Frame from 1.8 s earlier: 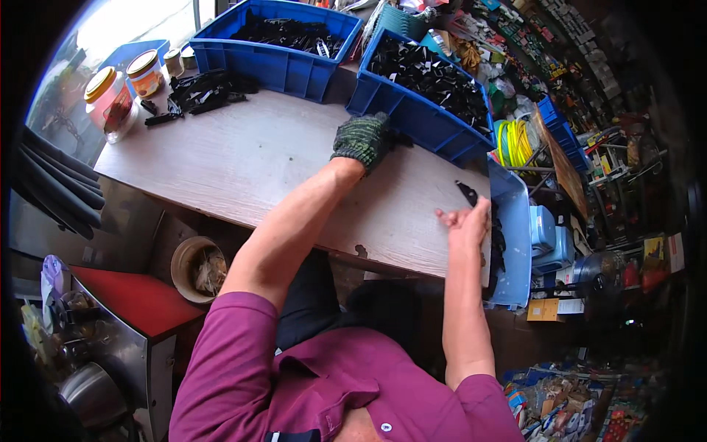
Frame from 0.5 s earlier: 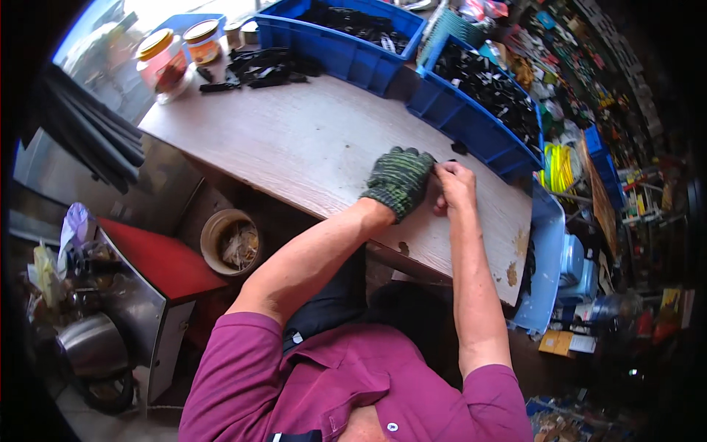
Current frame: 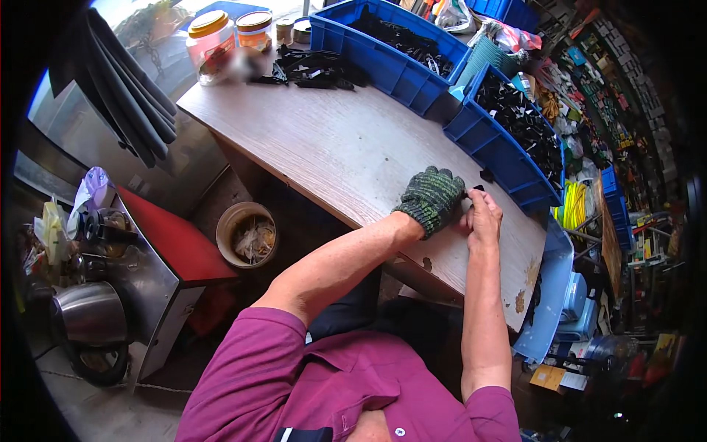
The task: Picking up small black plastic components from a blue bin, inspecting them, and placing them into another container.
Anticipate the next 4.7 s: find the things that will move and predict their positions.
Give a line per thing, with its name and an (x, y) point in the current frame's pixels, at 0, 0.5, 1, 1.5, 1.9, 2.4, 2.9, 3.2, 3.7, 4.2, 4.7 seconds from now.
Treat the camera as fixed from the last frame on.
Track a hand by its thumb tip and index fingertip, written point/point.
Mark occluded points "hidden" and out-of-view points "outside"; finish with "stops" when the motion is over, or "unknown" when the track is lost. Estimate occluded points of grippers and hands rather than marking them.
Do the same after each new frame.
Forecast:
small black plastic cap: hidden hidden (471, 203) (474, 204) (476, 209) (495, 221) (511, 231) hidden hidden hidden hidden
small black plastic cap: hidden hidden (457, 193) (457, 193) (457, 193) (457, 193) hidden hidden hidden (472, 223) (471, 225)
long black plastic clip body: hidden hidden hidden (396, 110) (464, 212) (487, 220) (505, 226) (540, 243) hidden hidden hidden
long black plastic clip body: hidden hidden hidden (336, 109) (339, 119) (339, 119) (339, 119) (339, 119) (339, 119) (357, 124) (376, 129)
left hand: (454, 200)/(453, 190) (456, 207)/(457, 193) (329, 78)/(327, 70) (390, 121)/(393, 113) (453, 207)/(454, 201) (466, 228)/(468, 210) (457, 189)/(460, 183) (465, 194)/(469, 184) (475, 233)/(478, 208) (363, 140)/(361, 124) (371, 136)/(369, 123)
right hand: (472, 187)/(469, 194) (474, 188)/(465, 196) (481, 197)/(470, 211) (485, 201)/(474, 214) (487, 206)/(474, 218) (487, 213)/(477, 225) (523, 227)/(509, 238) (545, 242)/(532, 243) (485, 220)/(473, 226) (484, 219)/(469, 232) (484, 219)/(470, 233)

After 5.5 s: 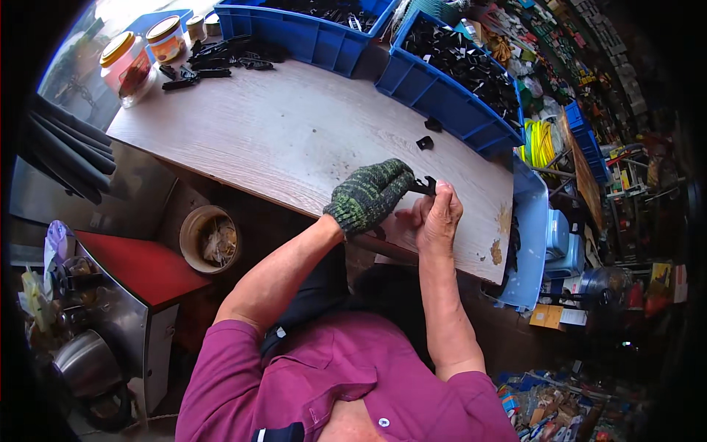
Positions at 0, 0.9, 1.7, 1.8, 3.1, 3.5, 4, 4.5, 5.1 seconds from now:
small black plastic cap: (431, 185) (480, 193) hidden hidden hidden hidden hidden hidden hidden
small black plastic cap: (425, 143) hidden hidden hidden (422, 183) (422, 183) (423, 183) (433, 184) hidden
long black plastic clip body: (419, 187) (472, 187) hidden hidden hidden hidden hidden hidden hidden
long black plastic clip body: (179, 84) (179, 84) (179, 84) (179, 84) hidden hidden (221, 98) (420, 187) hidden
left hand: (404, 182)/(405, 177) (428, 152)/(431, 142) (438, 182)/(438, 173) (437, 182)/(436, 173) (224, 97)/(231, 76) (229, 103)/(229, 89) (218, 105)/(210, 104) (401, 188)/(405, 179) (425, 189)/(423, 172)
right hand: (445, 179)/(433, 196) (489, 187)/(478, 199) (447, 178)/(439, 174) (446, 178)/(438, 173) (437, 172)/(426, 190) (436, 173)/(425, 189) (437, 174)/(424, 190) (444, 178)/(431, 189) (443, 180)/(438, 197)

